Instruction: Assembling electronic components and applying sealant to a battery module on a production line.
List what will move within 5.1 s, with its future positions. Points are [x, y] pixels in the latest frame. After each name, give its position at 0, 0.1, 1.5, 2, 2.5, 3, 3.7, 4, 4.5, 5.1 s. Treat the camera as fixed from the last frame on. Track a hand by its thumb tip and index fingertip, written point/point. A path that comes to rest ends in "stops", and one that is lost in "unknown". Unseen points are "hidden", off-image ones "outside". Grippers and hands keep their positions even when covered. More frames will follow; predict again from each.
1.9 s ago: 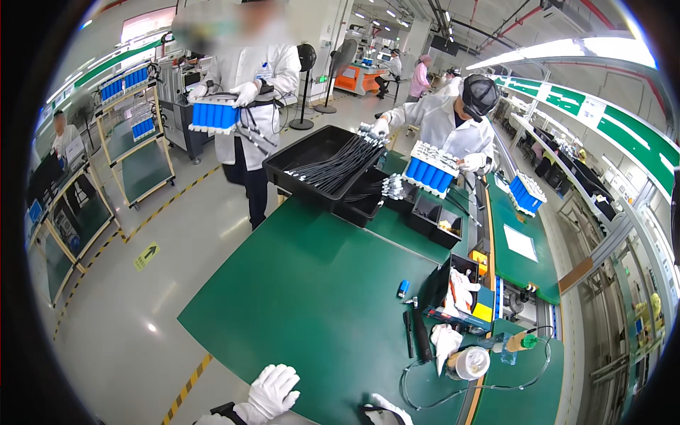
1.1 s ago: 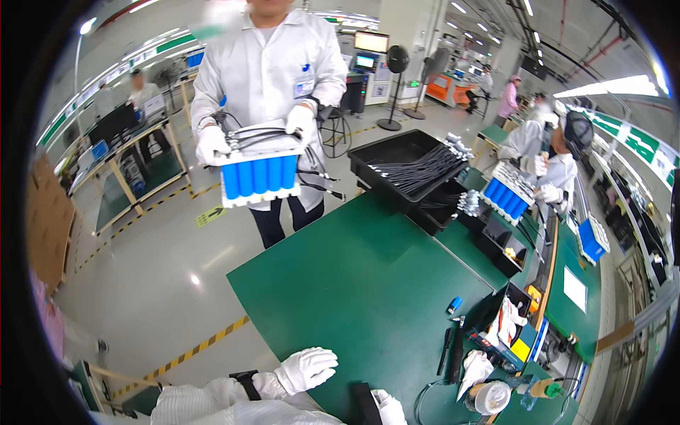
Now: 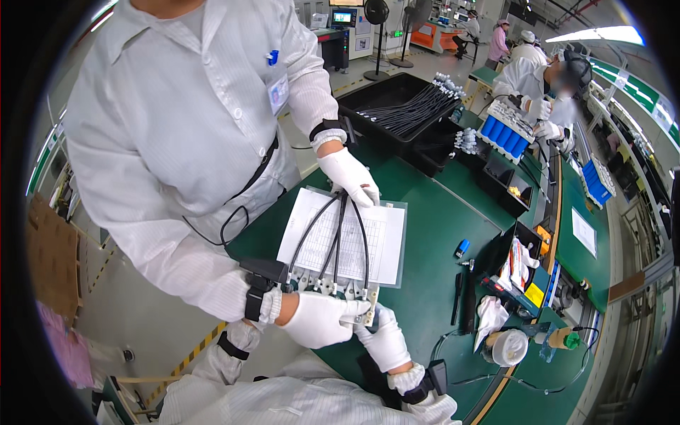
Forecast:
battery module with white frame and blue cells: [338, 266] [341, 266] [372, 279] stops
black marker pen: [456, 299] [456, 299] [456, 299] [456, 299] [456, 299] [456, 299] [456, 299] [456, 299] [456, 299] [459, 284]
bunch of black cables: [336, 234] [336, 234] [336, 234] [360, 252] [374, 243] [364, 250] [370, 235] [387, 248] stops
left hand: [331, 314]/[331, 307] [337, 328]/[335, 314] [249, 263]/[252, 264] [305, 257]/[301, 234] [308, 263]/[295, 244] [339, 262]/[335, 251] [253, 203]/[256, 193] [243, 207]/[247, 176] [354, 281]/[352, 237] [358, 278]/[351, 240]
right hand: [356, 324]/[371, 305] [353, 321]/[370, 301] [437, 303]/[442, 299] [465, 326]/[471, 323] [451, 321]/[456, 318] [425, 319]/[434, 311] [462, 332]/[466, 329] [474, 306]/[479, 304] [536, 301]/[542, 296] [455, 302]/[459, 298]

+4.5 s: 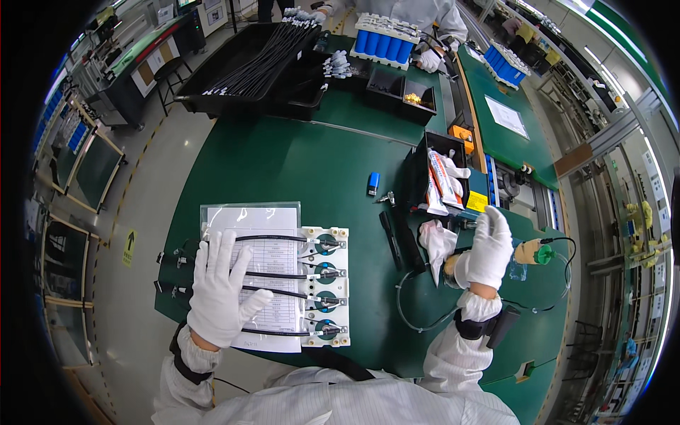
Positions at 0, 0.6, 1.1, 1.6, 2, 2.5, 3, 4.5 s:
black marker pen: [391, 240] [387, 228] [345, 294] [320, 353] [388, 260] [380, 263] [383, 286] [373, 338]
small black marker cap: hidden hidden hidden [286, 338] [218, 332] [248, 328] [248, 328] [243, 327]
left hand: [266, 297]/[241, 248] [269, 290]/[243, 251] [295, 294]/[282, 266] [294, 323]/[277, 323] [228, 302]/[217, 322] [256, 305]/[245, 321] [254, 305]/[243, 320] [250, 303]/[239, 323]
right hand: [483, 218]/[488, 210] [392, 246]/[396, 240] [372, 304]/[351, 294] [296, 362]/[308, 363] [409, 237]/[373, 235] [341, 236]/[348, 252] [340, 269]/[353, 282] [333, 328]/[355, 340]

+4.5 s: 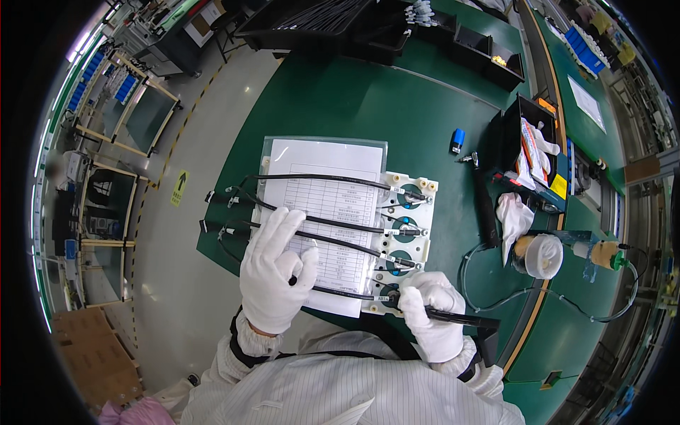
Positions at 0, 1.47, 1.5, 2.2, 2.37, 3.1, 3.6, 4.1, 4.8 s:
black marker pen: [446, 316] [492, 271] [492, 270] [493, 240] [493, 240] [492, 212] [503, 221] [409, 314] [406, 316]
small black marker cap: [293, 280] [282, 281] [282, 281] [280, 281] [280, 281] [282, 280] [284, 278] [364, 282] hidden
left hand: [306, 253]/[290, 275] [299, 253]/[281, 275] [298, 253]/[281, 275] [297, 253]/[280, 276] [296, 253]/[280, 275] [296, 253]/[283, 277] [305, 252]/[287, 272] [374, 280]/[352, 247] [370, 282]/[366, 263]
right hand: [398, 295]/[418, 312] [446, 255]/[437, 270] [446, 255]/[437, 270] [445, 220]/[439, 238] [446, 220]/[440, 238] [456, 186]/[452, 203] [475, 189]/[462, 205] [337, 294]/[359, 284] [412, 287]/[410, 304]

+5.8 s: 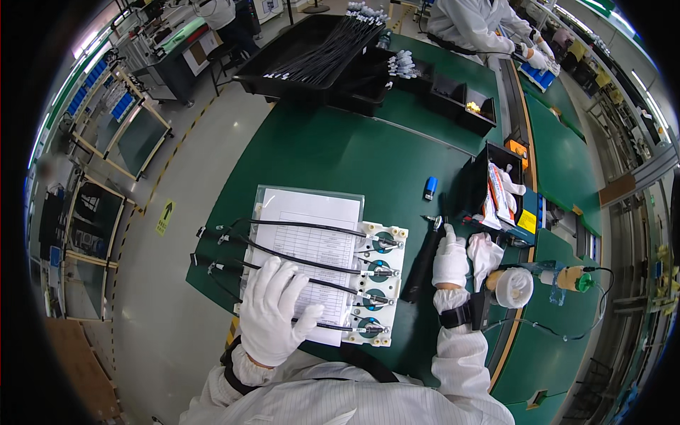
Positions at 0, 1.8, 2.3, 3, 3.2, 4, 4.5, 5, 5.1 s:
paper form in clear plastic sleeve: [305, 257] [190, 168] [323, 162] [368, 161] [378, 166] [387, 166] stops
small blue stamp: [430, 188] [430, 188] [430, 188] [433, 182] [421, 193] [400, 170] stops
left hand: [318, 308]/[300, 279] [159, 207]/[159, 212] [309, 203]/[310, 208] [333, 160]/[323, 133] [347, 168]/[333, 143] [368, 198]/[349, 193] [358, 205]/[385, 173] [375, 197]/[390, 170] [370, 198]/[388, 174]
right hand: [444, 243]/[446, 228] [456, 252]/[438, 268] [438, 210]/[441, 215] [429, 180]/[434, 174] [429, 184]/[429, 180] [401, 174]/[397, 169] [405, 173]/[404, 168] stops

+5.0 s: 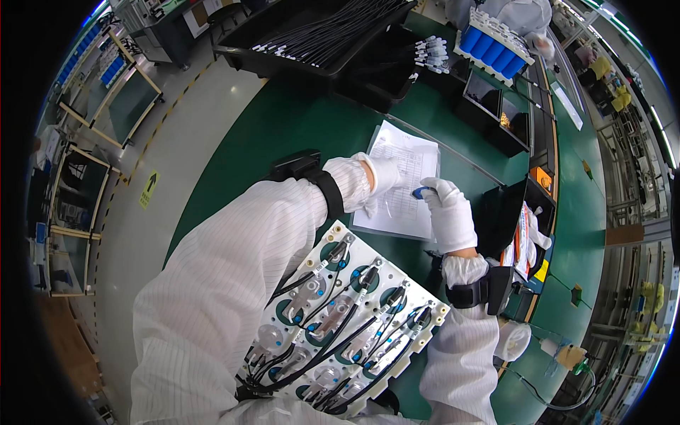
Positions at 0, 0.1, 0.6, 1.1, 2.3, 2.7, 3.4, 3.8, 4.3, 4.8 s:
small blue stamp: [422, 192] [415, 190] [392, 187] [435, 194] [447, 236] stops
bunch of black cables: [329, 340] [329, 340] [329, 340] [329, 340] [308, 351] [262, 273] [259, 276] [259, 270] [260, 273] [279, 283]
left hand: [376, 213]/[397, 180] [370, 213]/[394, 184] [365, 216]/[392, 185] [363, 206]/[381, 169] [267, 382]/[248, 362] [245, 357]/[227, 341] [267, 357]/[260, 352] [274, 353]/[263, 340] [263, 343]/[254, 342] [296, 381]/[281, 377]
right hand: [424, 194]/[424, 183] [419, 191]/[417, 182] [397, 189]/[390, 181] [432, 198]/[435, 190] [416, 375]/[417, 376] [291, 343]/[265, 332] [297, 341]/[294, 338] [298, 341]/[296, 336] [290, 342]/[284, 335] [330, 365]/[311, 362]

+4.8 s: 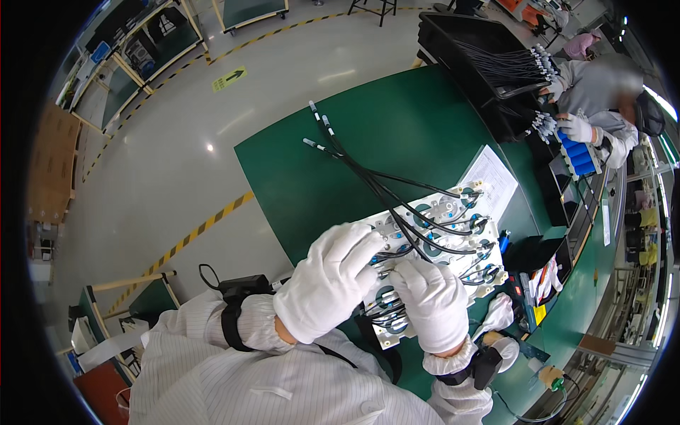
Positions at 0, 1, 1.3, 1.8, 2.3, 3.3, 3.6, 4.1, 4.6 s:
left hand: [367, 286]/[362, 273] [380, 252]/[368, 237] [378, 248]/[365, 242] [373, 316]/[365, 307] [378, 299]/[364, 290] [381, 340]/[385, 315] [377, 319]/[375, 308] [382, 328]/[412, 305] [378, 321]/[370, 311]
right hand: [403, 285]/[401, 270] [411, 285]/[421, 280] [411, 304]/[407, 282] [405, 307]/[401, 300] [403, 302]/[404, 296] [378, 354]/[407, 303] [377, 352]/[397, 314] [401, 343]/[404, 326] [536, 376]/[539, 376]

